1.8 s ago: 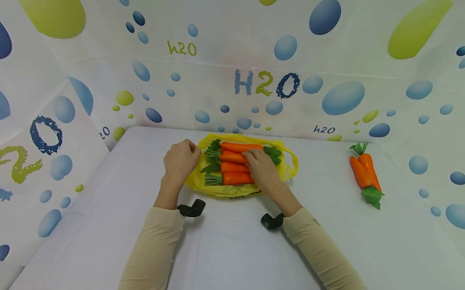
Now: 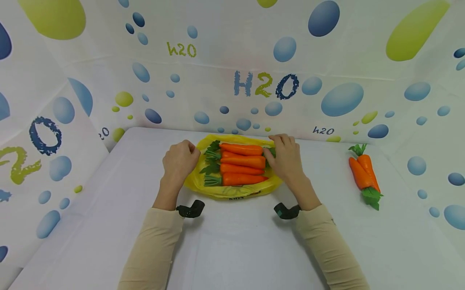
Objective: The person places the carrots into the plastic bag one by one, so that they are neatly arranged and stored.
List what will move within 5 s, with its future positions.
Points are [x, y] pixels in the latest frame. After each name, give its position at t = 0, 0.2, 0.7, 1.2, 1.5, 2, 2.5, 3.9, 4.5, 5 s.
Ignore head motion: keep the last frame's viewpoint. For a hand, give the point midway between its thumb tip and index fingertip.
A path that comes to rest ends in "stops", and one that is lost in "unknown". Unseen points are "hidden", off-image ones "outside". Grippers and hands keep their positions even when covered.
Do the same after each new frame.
orange carrot with broad leaves: [360, 174] [360, 174] [360, 174] [360, 174] [360, 174] [360, 174] [360, 174] [358, 174] [356, 173] [352, 165]
right hand: [261, 144] [268, 141] [285, 137] [300, 137] [314, 137] [331, 143] [344, 154] [350, 174] [347, 173] unknown

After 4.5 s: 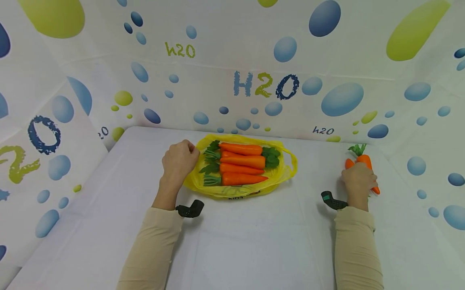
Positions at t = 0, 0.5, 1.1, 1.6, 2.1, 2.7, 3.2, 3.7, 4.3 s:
orange carrot with broad leaves: [356, 173] [351, 165] [346, 154] [336, 143] [329, 136] [314, 131] [303, 127] [291, 126] [264, 132]

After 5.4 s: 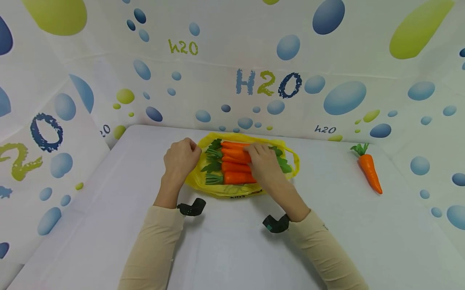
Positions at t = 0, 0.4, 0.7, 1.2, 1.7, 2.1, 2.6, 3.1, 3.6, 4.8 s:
orange carrot with broad leaves: [244, 155] [242, 162] [242, 166] [244, 167] [247, 169] stops
right hand: [241, 157] [241, 163] [243, 167] [243, 170] [243, 168] [248, 162] [257, 154] [276, 141] [304, 134] [348, 138]

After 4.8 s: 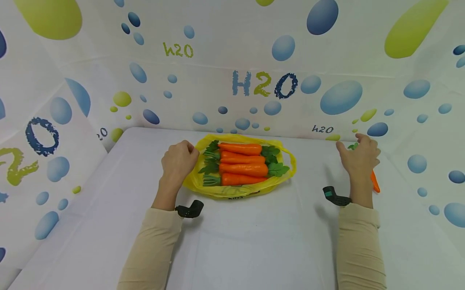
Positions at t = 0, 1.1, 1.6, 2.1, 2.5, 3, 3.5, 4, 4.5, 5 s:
orange carrot with short green sprigs: [373, 177] [367, 169] [367, 169] [367, 168] [366, 165] [365, 156] [360, 146] [355, 139] [345, 133] [333, 126]
right hand: [344, 137] [361, 162] [363, 172] [364, 173] [363, 170] [361, 161] [357, 153] [353, 145] [345, 138] [333, 131]

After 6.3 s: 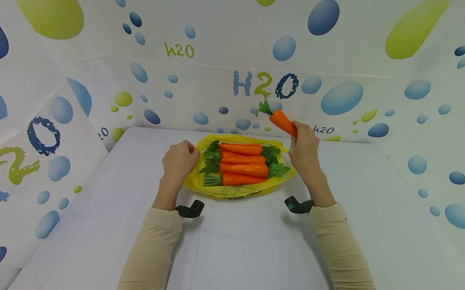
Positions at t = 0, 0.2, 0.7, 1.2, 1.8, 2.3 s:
orange carrot with short green sprigs: [286, 125] [275, 128] [260, 136] [249, 147] [242, 150] hidden
right hand: [287, 129] [277, 132] [263, 140] [252, 147] [247, 150] unknown

